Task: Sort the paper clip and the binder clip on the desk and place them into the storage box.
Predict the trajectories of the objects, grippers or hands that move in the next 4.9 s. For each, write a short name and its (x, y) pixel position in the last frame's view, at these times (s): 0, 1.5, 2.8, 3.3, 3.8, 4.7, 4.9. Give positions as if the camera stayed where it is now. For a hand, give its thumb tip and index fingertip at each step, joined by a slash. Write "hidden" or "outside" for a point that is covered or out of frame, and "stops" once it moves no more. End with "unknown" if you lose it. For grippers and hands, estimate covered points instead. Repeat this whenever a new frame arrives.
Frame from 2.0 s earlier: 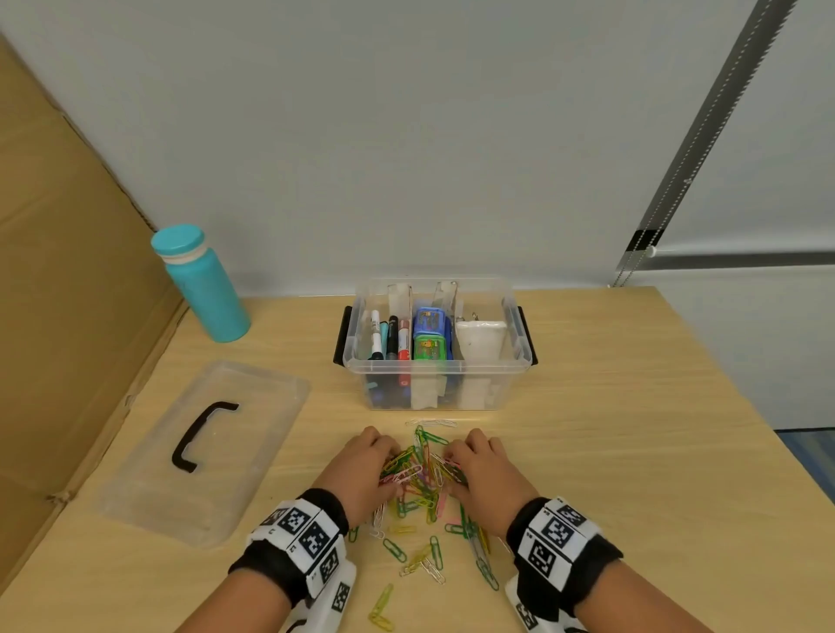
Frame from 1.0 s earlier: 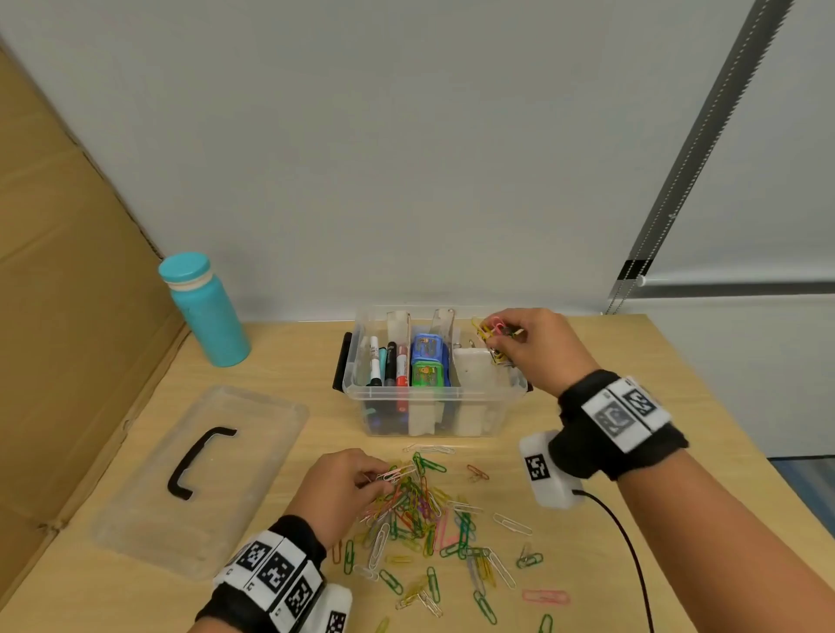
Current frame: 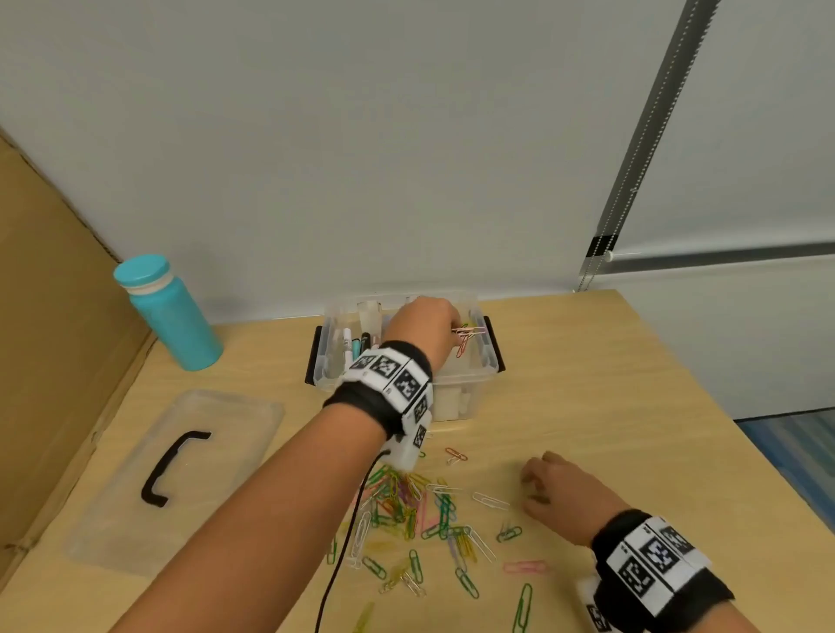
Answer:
bunch of mixed paper clips: hidden hidden hidden (452, 491) (461, 385) hidden hidden
bunch of green and red paper clips: hidden hidden hidden (392, 480) (382, 480) (378, 464) (407, 426)
left hand: (461, 335)/(456, 336) (375, 582)/(360, 558) (411, 505)/(413, 455) (397, 480)/(403, 464) (389, 483)/(397, 466) (384, 475)/(391, 454) (406, 443)/(415, 422)
right hand: (516, 499)/(516, 477) (439, 584)/(463, 558) (440, 523)/(425, 477) (458, 485)/(447, 483) (470, 395)/(460, 382) (478, 359)/(478, 332) (480, 380)/(481, 340)

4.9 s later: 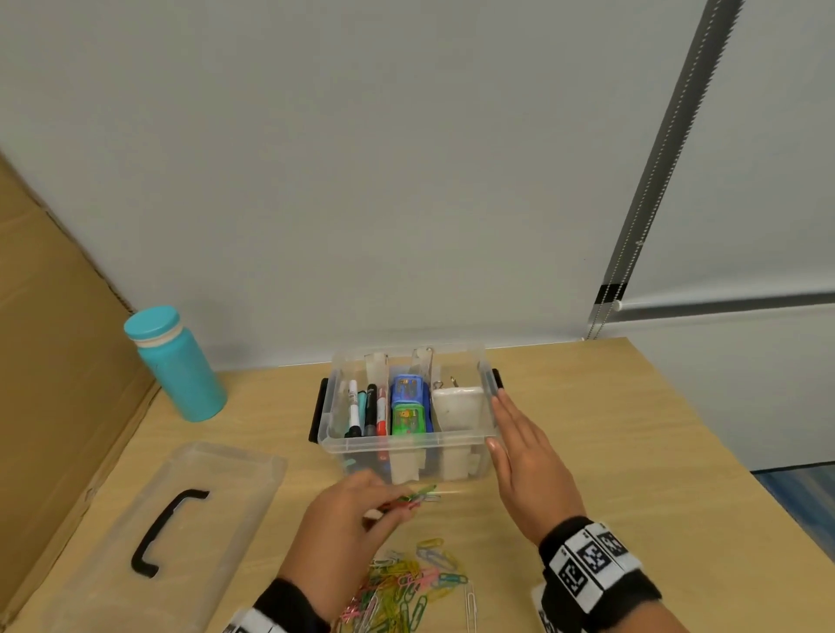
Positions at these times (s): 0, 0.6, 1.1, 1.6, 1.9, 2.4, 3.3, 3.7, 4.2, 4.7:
bunch of pink and yellow paper clips: hidden hidden hidden hidden hidden (424, 562) (449, 397) hidden hidden hidden
bunch of yellow and green paper clips: hidden hidden hidden hidden hidden (373, 567) (361, 552) (360, 548) (451, 418) hidden
left hand: (413, 516)/(423, 491) (475, 415)/(458, 411) (401, 470)/(409, 431) (398, 621)/(384, 534) (390, 593)/(386, 547) (379, 565)/(388, 542) (376, 558)/(382, 536) (371, 556)/(376, 530) (455, 425)/(452, 403) (476, 410)/(457, 402)
right hand: (491, 443)/(491, 398) (492, 445)/(491, 397) (487, 447)/(489, 401) (412, 609)/(412, 498) (428, 616)/(423, 543) (446, 555)/(430, 550) (465, 402)/(457, 397) (469, 397)/(459, 391) (493, 450)/(496, 408) (494, 450)/(497, 407)

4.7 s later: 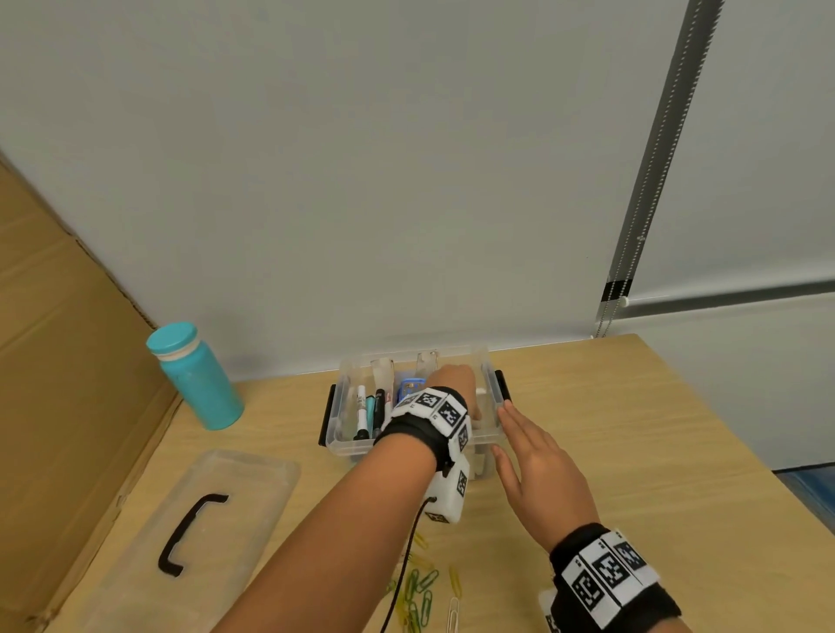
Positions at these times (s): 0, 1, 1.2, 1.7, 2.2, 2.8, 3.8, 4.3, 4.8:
pile of coloured paper clips: (420, 594) (406, 589) (401, 582) stops
small bunch of paper clips: hidden (346, 612) (349, 608) (354, 608) (335, 569) hidden (315, 573) (341, 576) (365, 579)
small bunch of paper clips: hidden hidden hidden (439, 601) outside hidden hidden hidden (444, 585)
left hand: (479, 410)/(461, 403) (366, 631)/(347, 598) (352, 612)/(348, 598) (346, 608)/(355, 597) (335, 585)/(348, 572) (346, 626)/(341, 614) (318, 550)/(331, 549) (348, 561)/(345, 579) (359, 577)/(354, 575)
right hand: (494, 449)/(498, 407) (405, 627)/(431, 580) (425, 592)/(418, 569) (440, 583)/(429, 582) (441, 595)/(453, 607) outside (457, 563)/(462, 570) (430, 587)/(435, 577) (437, 563)/(444, 576)

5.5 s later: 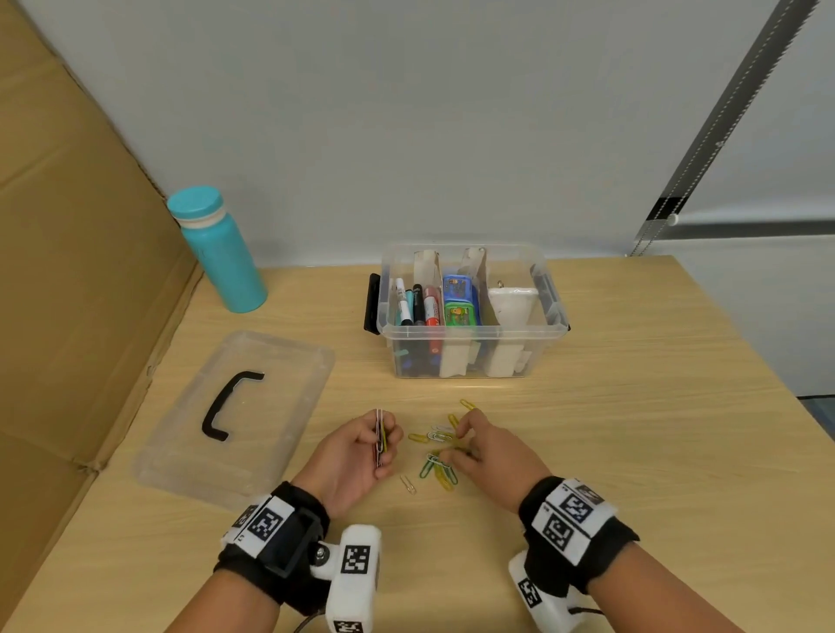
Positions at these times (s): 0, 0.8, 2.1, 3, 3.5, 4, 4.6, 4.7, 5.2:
small bunch of paper clips: (380, 437) (409, 439) (402, 406) hidden hidden hidden hidden hidden hidden
left hand: (381, 438)/(391, 428) (407, 442)/(399, 436) (416, 409)/(409, 415) (532, 295)/(536, 295) (428, 471)/(423, 443) (416, 466)/(419, 462) (394, 448)/(411, 444) (388, 450)/(411, 448) (434, 455)/(433, 447)
right hand: (443, 454)/(457, 440) (465, 435)/(467, 437) (545, 289)/(535, 285) (549, 345)/(548, 306) (477, 412)/(481, 385) (458, 413)/(455, 404) (511, 421)/(499, 424) (501, 423)/(495, 435) (479, 451)/(478, 446)

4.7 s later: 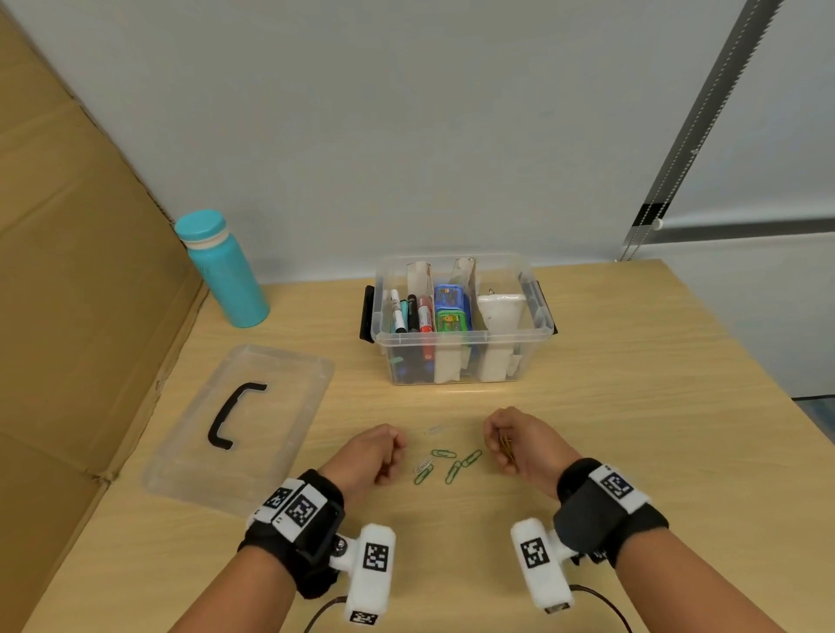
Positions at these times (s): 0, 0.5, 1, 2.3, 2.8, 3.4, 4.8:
few yellow and green paper clips: (505, 445) (499, 453) (493, 462) (508, 451) hidden hidden hidden
few green and white paper clips: hidden (425, 466) (418, 450) hidden (373, 441) (385, 437) hidden
left hand: (385, 453)/(406, 450) (430, 457)/(429, 449) (416, 442)/(425, 438) (447, 454)/(440, 451) (388, 440)/(386, 445) (385, 420)/(380, 435) (503, 313)/(497, 325)
right hand: (493, 424)/(487, 435) (473, 452)/(473, 448) (478, 439)/(484, 458) (496, 430)/(494, 442) (444, 420)/(434, 414) (449, 433)/(454, 431) (538, 325)/(541, 295)

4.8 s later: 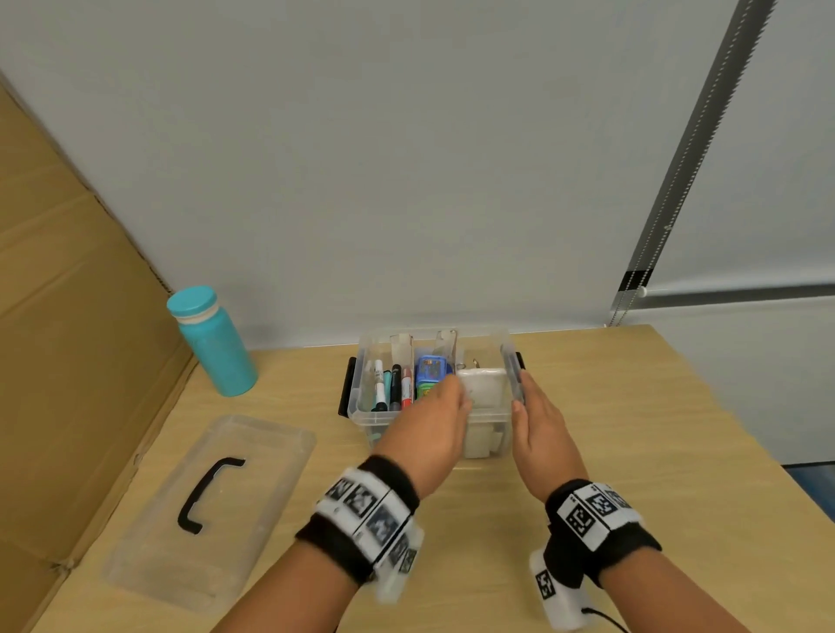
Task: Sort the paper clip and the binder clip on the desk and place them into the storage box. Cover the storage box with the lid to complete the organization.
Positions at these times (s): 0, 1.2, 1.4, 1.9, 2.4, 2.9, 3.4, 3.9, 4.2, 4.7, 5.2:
clear plastic lid with black handle: (211, 509) (211, 509) (211, 509) (210, 509) (211, 489) (312, 354) (440, 363) (428, 392) stops
left hand: (474, 397)/(468, 409) (244, 506)/(210, 475) (203, 523)/(134, 511) (204, 523)/(112, 534) (151, 501)/(77, 535) (243, 385)/(215, 356) (381, 364)/(367, 348) (368, 397)/(337, 369) (369, 392)/(337, 366) (375, 382)/(346, 368) (387, 389)/(317, 363)
right hand: (516, 404)/(520, 371) (465, 426)/(475, 379) (357, 473)/(343, 429) (269, 456)/(295, 410) (259, 440)/(290, 404) (402, 314)/(418, 334) (514, 357)/(517, 349) (497, 374)/(507, 361) (467, 366)/(500, 359) (453, 374)/(492, 339) (453, 375)/(493, 339)

